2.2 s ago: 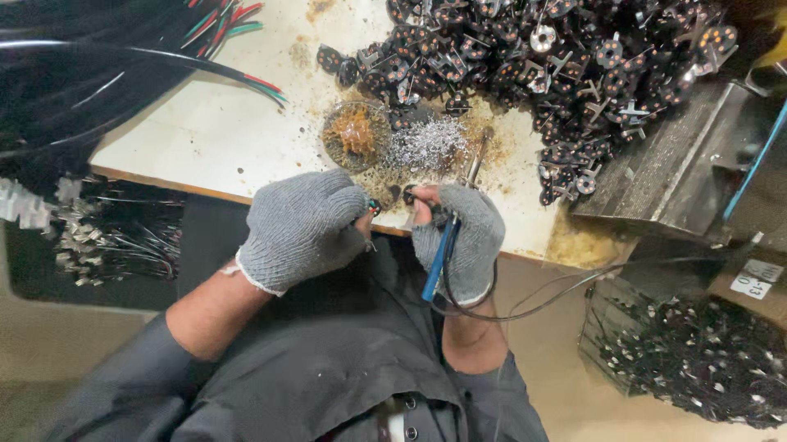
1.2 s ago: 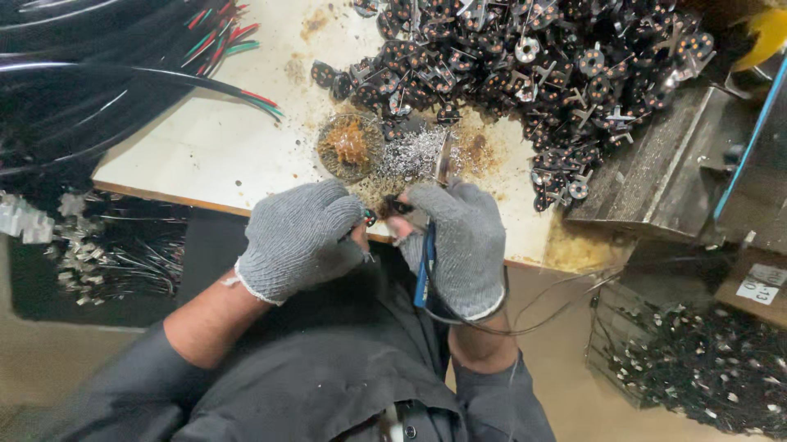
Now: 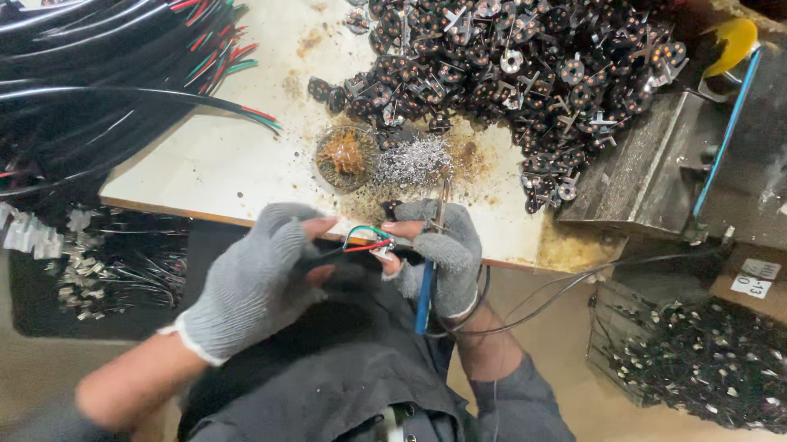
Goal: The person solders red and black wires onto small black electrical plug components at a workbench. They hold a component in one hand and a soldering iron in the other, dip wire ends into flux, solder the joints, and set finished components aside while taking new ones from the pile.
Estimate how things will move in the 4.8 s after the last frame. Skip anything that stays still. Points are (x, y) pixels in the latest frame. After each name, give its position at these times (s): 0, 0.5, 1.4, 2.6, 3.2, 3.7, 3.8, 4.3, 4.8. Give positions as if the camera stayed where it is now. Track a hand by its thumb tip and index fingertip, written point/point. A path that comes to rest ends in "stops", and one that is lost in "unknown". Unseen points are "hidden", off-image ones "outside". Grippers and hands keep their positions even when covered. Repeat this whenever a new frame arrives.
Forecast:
blue-handled soldering iron: (432, 260) (459, 250) (431, 247) (446, 237) (446, 235) (453, 237) (452, 237) (447, 248) (440, 252)
black cable with red and green wires: (342, 249) (393, 88) hidden hidden hidden hidden hidden hidden hidden
black cable with red and green wires: (129, 91) (172, 122) (246, 174) (378, 234) (370, 240) (356, 245) stops
small round black plug component: (385, 246) (476, 48) hidden hidden hidden hidden hidden hidden hidden
left hand: (323, 278)/(327, 230) (312, 138)/(320, 101) (242, 168)/(246, 162) (367, 245)/(362, 234) (368, 246)/(365, 238) (349, 260)/(350, 239) (352, 257)/(347, 242) (359, 263)/(350, 248) (359, 257)/(357, 246)
right hand: (375, 251)/(393, 237) (428, 222)/(435, 209) (393, 221)/(404, 212) (386, 231)/(446, 214) (387, 241)/(441, 215) (392, 246)/(449, 216) (392, 249)/(447, 216) (391, 262)/(443, 228) (386, 261)/(437, 234)

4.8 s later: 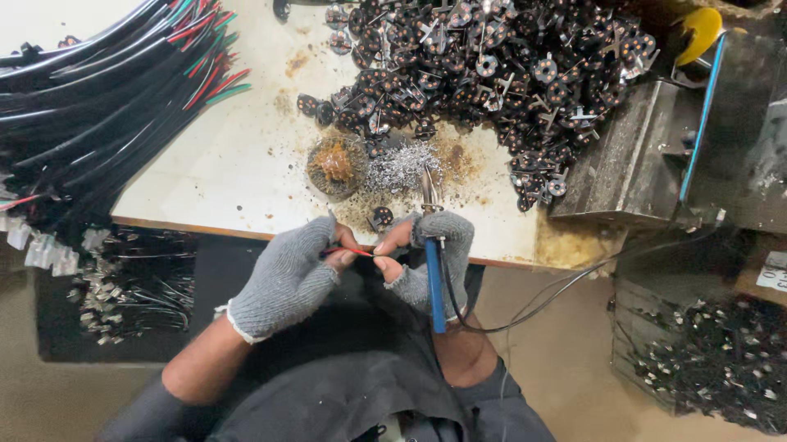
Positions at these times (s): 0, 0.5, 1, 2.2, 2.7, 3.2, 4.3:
blue-handled soldering iron: (432, 248) (435, 245) (439, 237) (418, 219) (413, 244) (430, 254) (422, 274)
black cable with red and green wires: (346, 249) (357, 245) (357, 236) (297, 153) (328, 233) (363, 230) (367, 221)
left hand: (350, 257)/(348, 247) (367, 259)/(360, 247) (373, 249)/(360, 237) (319, 162)/(294, 159) (349, 231)/(334, 224) (370, 235)/(350, 231) (365, 234)/(347, 220)
right hand: (378, 261)/(426, 230) (381, 256)/(426, 223) (384, 248)/(426, 219) (393, 204)/(403, 204) (382, 226)/(395, 217) (401, 272)/(419, 226) (404, 271)/(396, 251)

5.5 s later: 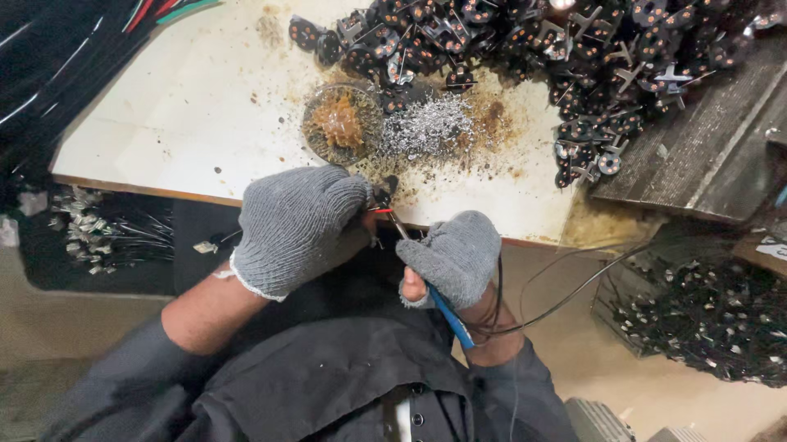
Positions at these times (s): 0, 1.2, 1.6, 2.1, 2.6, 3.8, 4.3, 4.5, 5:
blue-handled soldering iron: (424, 275) (443, 234) (438, 229) (447, 239) (462, 239) (455, 240) (447, 279) (476, 244) (454, 220)
black cable with red and green wires: (373, 210) (367, 212) (370, 208) (371, 215) (367, 231) (373, 231) (358, 261) (268, 194) (270, 119)
small round black plug component: (381, 195) (381, 195) (378, 192) (378, 198) (380, 210) (382, 190) (360, 200) (269, 118) (283, 47)
left hand: (369, 222)/(349, 212) (371, 219)/(349, 214) (368, 220)/(352, 212) (366, 222)/(348, 216) (355, 247)/(353, 226) (361, 250)/(355, 233) (364, 268)/(347, 263) (311, 204)/(286, 209) (308, 136)/(285, 131)
right hand: (404, 269)/(400, 254) (420, 217)/(439, 184) (391, 217)/(426, 194) (391, 222)/(420, 212) (390, 244)/(452, 214) (389, 237)/(445, 216) (378, 272)/(429, 255) (415, 220)/(479, 222) (404, 187)/(416, 186)

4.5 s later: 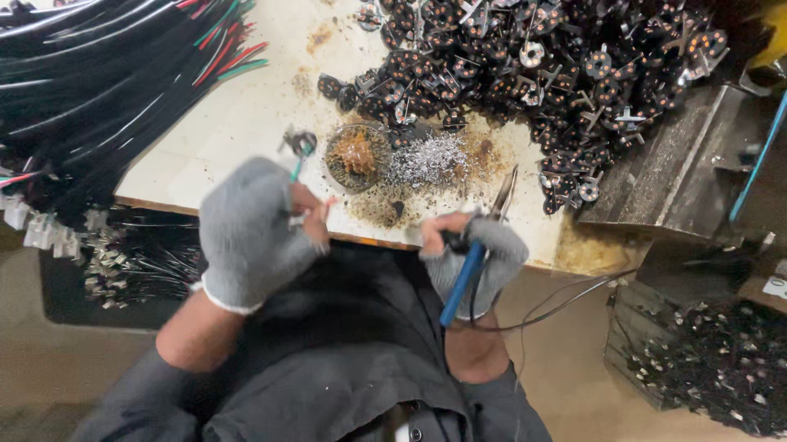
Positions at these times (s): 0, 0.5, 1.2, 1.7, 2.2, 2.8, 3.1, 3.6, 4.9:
blue-handled soldering iron: (477, 249) (457, 231) (448, 247) (447, 292) (420, 272) (423, 256) (417, 256) (417, 261) (427, 285)
black cable with red and green wires: (299, 203) (303, 142) (302, 160) (340, 290) (362, 245) (372, 228) (371, 228) (373, 233) (370, 217)
small round black plug component: (301, 142) (316, 86) (309, 102) (387, 262) (377, 247) (379, 228) (377, 226) (377, 229) (376, 212)
left hand: (333, 213)/(313, 215) (333, 157)/(315, 152) (329, 164)/(310, 167) (366, 321)/(355, 311) (362, 276)/(352, 265) (372, 251)/(355, 236) (373, 243)/(357, 236) (373, 240)/(354, 243) (371, 232)/(358, 224)
right hand: (423, 230)/(478, 229) (412, 202)/(423, 202) (407, 219)/(416, 217) (383, 284)/(406, 249) (381, 256)/(384, 238) (379, 243)/(396, 230) (375, 245)/(397, 232) (379, 249)/(396, 237) (406, 273)/(403, 252)

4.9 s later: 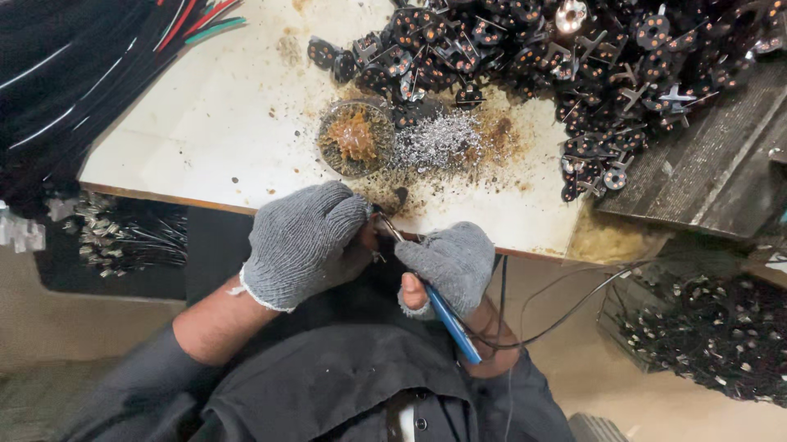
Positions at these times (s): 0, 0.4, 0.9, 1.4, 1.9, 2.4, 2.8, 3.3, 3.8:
blue-handled soldering iron: (428, 289) (421, 292) (435, 297) (429, 292) (431, 291) (478, 260) (502, 153) (479, 262) (474, 254)
black cable with red and green wires: (368, 216) (368, 213) (368, 221) (369, 213) (371, 218) (368, 226) (362, 236) (368, 229) (376, 225)
small round black plug component: (374, 211) (373, 209) (374, 217) (374, 210) (376, 214) (373, 225) (368, 233) (372, 226) (380, 224)
left hand: (369, 232)/(354, 225) (369, 229)/(355, 222) (368, 240)/(355, 228) (369, 233)/(353, 224) (369, 234)/(356, 224) (365, 238)/(352, 234) (356, 243)/(345, 240) (359, 236)/(351, 233) (370, 243)/(359, 234)
right hand: (406, 274)/(403, 254) (401, 275)/(398, 258) (405, 288)/(407, 262) (406, 273)/(399, 255) (405, 279)/(403, 256) (454, 266)/(466, 218) (474, 128)/(510, 105) (436, 228)/(461, 225) (427, 229)/(434, 219)

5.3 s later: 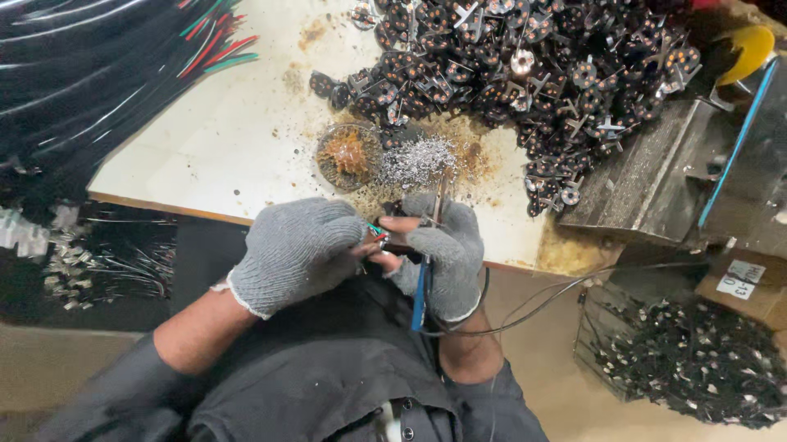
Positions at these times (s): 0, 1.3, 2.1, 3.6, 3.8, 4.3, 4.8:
blue-handled soldering iron: (427, 260) (434, 239) (475, 281) (438, 302) (415, 307) (458, 269) (451, 246)
black cable with red and green wires: hidden (154, 102) (347, 267) (364, 270) (356, 261) (349, 250) (354, 236)
left hand: (362, 254)/(359, 242) (141, 143)/(136, 127) (315, 286)/(310, 281) (359, 288)/(345, 274) (359, 283)/(351, 259) (361, 261)/(354, 252) (359, 250)/(360, 241)
right hand: (373, 248)/(389, 217) (418, 207)/(411, 191) (418, 263)/(449, 248) (384, 275)/(405, 279) (378, 298)/(389, 298) (400, 256)/(460, 244) (390, 248)/(445, 222)

